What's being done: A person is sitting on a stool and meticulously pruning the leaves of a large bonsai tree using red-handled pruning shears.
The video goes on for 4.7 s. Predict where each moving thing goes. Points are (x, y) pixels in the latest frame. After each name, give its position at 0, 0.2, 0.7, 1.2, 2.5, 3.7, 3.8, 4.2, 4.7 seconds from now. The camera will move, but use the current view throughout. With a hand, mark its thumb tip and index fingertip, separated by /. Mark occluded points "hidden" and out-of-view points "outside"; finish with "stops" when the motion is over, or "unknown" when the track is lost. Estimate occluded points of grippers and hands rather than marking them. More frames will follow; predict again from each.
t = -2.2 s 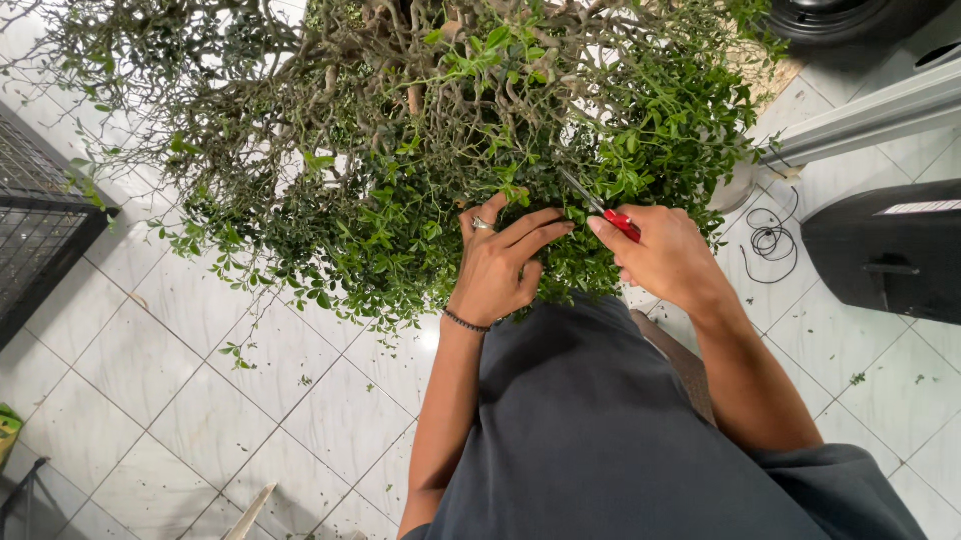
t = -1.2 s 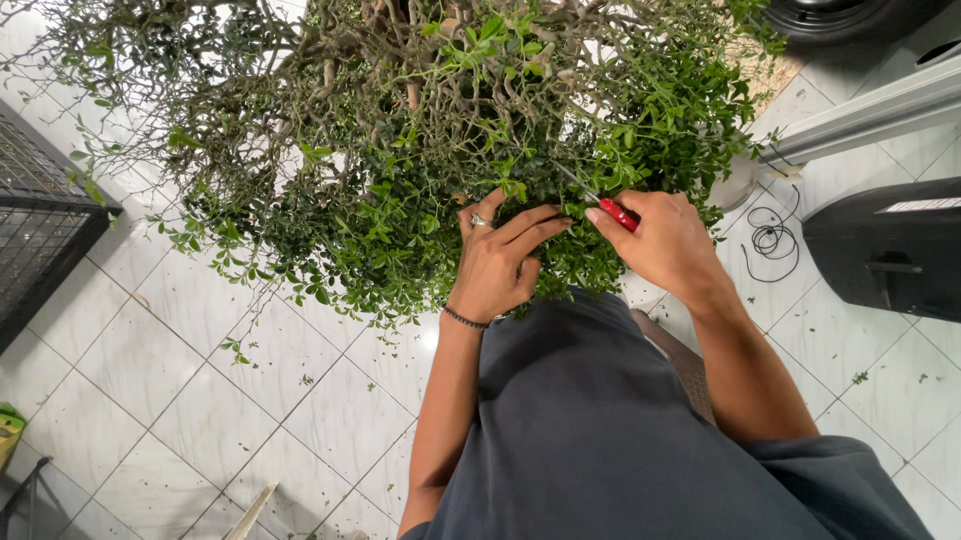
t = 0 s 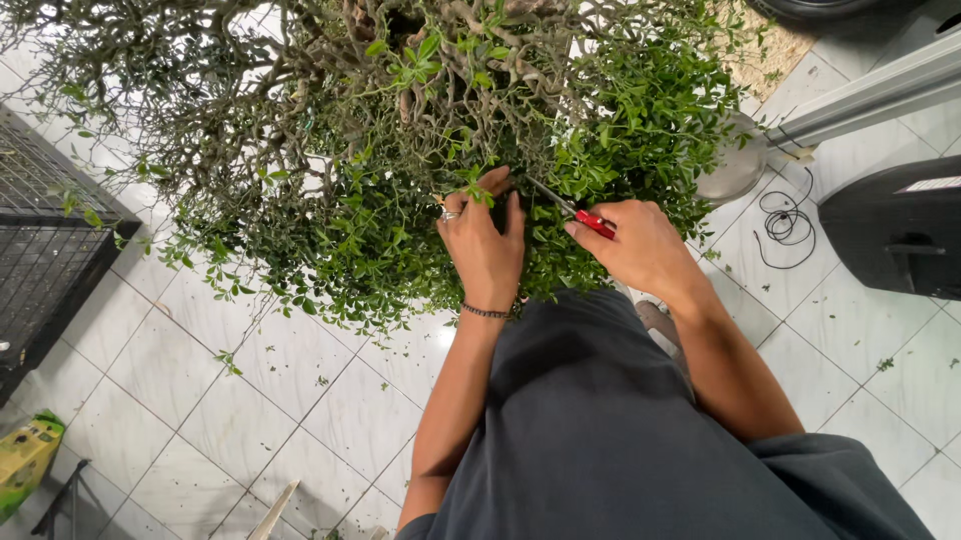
red-handled pruning shears: (577, 213) (576, 214) (575, 212) (574, 212) (561, 226) (567, 229) stops
left hand: (513, 202)/(504, 178) (507, 204)/(498, 182) (504, 201)/(492, 188) (498, 202)/(488, 191) (502, 210)/(493, 200) (495, 206)/(485, 200) (496, 207)/(485, 201) (495, 199)/(493, 195) (500, 203)/(495, 196)
right hand: (580, 227)/(583, 235) (580, 228)/(583, 236) (583, 227)/(586, 239) (583, 227)/(588, 243) (562, 229)/(558, 269) (566, 238)/(563, 272) (565, 238)/(563, 271) (572, 233)/(565, 269) (570, 242)/(570, 275)

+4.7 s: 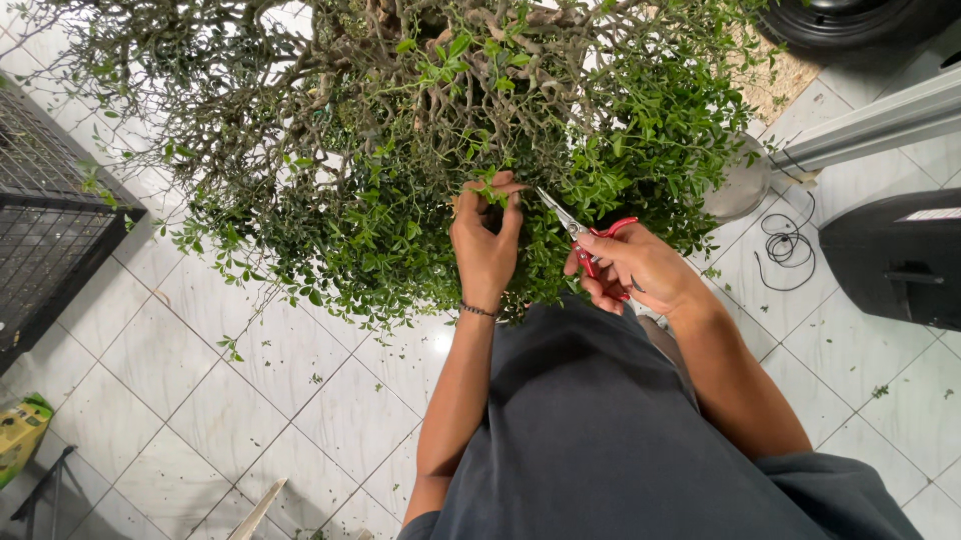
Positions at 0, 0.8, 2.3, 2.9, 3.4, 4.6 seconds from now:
red-handled pruning shears: (583, 234) (580, 232) (590, 246) (575, 237) (575, 236) (683, 275)
left hand: (511, 204)/(507, 197) (507, 201)/(506, 199) (510, 220)/(512, 209) (508, 213)/(503, 210) (506, 212)/(501, 213) (522, 233)/(523, 211)
right hand: (579, 245)/(577, 278) (577, 243)/(576, 275) (583, 265)/(583, 287) (568, 258)/(571, 273) (569, 257)/(570, 273) (671, 293)/(667, 287)

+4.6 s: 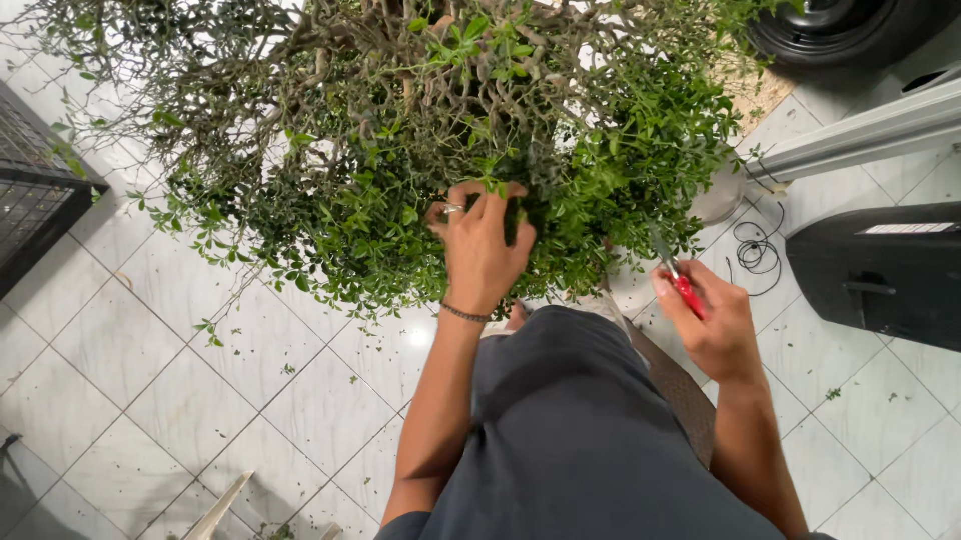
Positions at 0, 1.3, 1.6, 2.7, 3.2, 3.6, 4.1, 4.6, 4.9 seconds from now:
red-handled pruning shears: (676, 276) (601, 227) (609, 226) (597, 217) (602, 214) (608, 211) (623, 234) stops
left hand: (520, 227)/(523, 204) (505, 219)/(524, 201) (504, 217)/(523, 199) (508, 225)/(525, 212) (508, 223)/(528, 208) (510, 225)/(528, 209) (518, 227)/(545, 193) stops
right hand: (664, 293)/(659, 287) (618, 262)/(616, 225) (624, 252)/(622, 224) (614, 245)/(605, 214) (620, 241)/(610, 211) (622, 241)/(614, 211) (628, 265)/(622, 239) stops

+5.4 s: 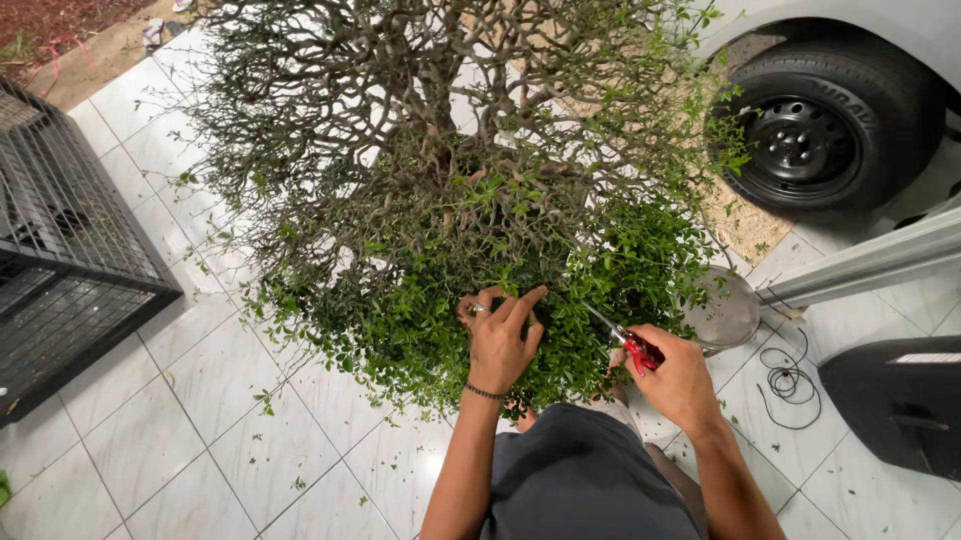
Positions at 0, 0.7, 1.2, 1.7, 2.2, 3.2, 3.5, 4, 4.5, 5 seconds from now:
red-handled pruning shears: (628, 339) (640, 345) (639, 346) (647, 346) (609, 358) (602, 353) (593, 344) (595, 345) (588, 339) (623, 355)
left hand: (533, 322)/(545, 301) (549, 303)/(559, 292) (547, 295)/(556, 292) (538, 307)/(546, 298) (535, 303)/(544, 295) (537, 308)/(545, 297) (536, 305)/(547, 295) (538, 304)/(545, 297) (535, 306)/(544, 296) (543, 308)/(547, 298)
right hand: (631, 365)/(626, 343) (648, 371)/(635, 353) (648, 370)/(635, 354) (641, 368)/(623, 371) (595, 373)/(604, 408) (587, 369)/(584, 387) (584, 361)/(578, 377) (585, 361)/(583, 377) (577, 355)/(576, 370) (612, 378)/(619, 368)

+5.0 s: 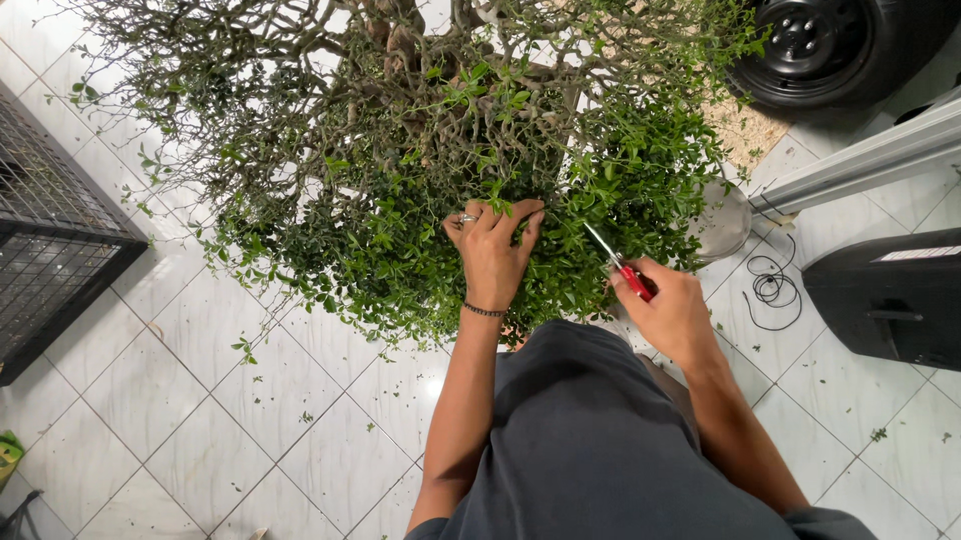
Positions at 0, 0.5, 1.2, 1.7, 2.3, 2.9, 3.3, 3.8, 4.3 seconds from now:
red-handled pruning shears: (623, 268) (606, 265) (609, 261) (574, 265) (572, 257) (580, 256) (576, 250) (575, 260) (580, 263)
left hand: (536, 224)/(541, 212) (534, 222)/(540, 213) (534, 220)/(552, 205) (512, 219)/(514, 215) stops
right hand: (612, 293)/(619, 283) (608, 285)/(613, 270) (605, 275)/(595, 286) (579, 275)/(562, 297) (575, 263)/(558, 289) (583, 262)/(576, 296) (578, 259)/(569, 289) (575, 266)/(574, 300) (579, 271)/(576, 298)

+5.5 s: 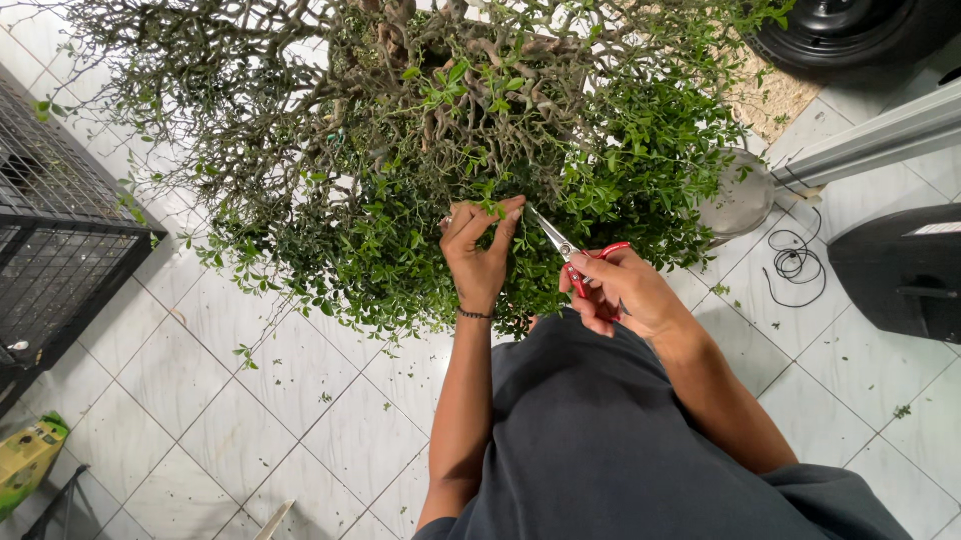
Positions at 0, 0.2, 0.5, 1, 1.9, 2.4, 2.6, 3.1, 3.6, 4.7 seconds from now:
red-handled pruning shears: (575, 256) (579, 260) (581, 259) (580, 255) (571, 236) (606, 238) (618, 243) (686, 264) (613, 274) (598, 230)
left hand: (515, 220)/(516, 209) (519, 222)/(520, 210) (519, 221)/(520, 208) (520, 220)/(522, 208) (514, 220)/(514, 212) (524, 217)/(530, 207) (537, 207)/(549, 198) (553, 204)/(557, 196) (525, 209)/(531, 201) (523, 216)/(528, 209)
right hand: (573, 265)/(574, 300) (578, 267)/(575, 298) (581, 269)/(574, 302) (577, 266)/(576, 297) (569, 252)/(563, 273) (616, 253)/(589, 264) (626, 268)/(621, 249) (702, 292)/(642, 237) (632, 305)/(600, 272) (610, 265)/(614, 222)

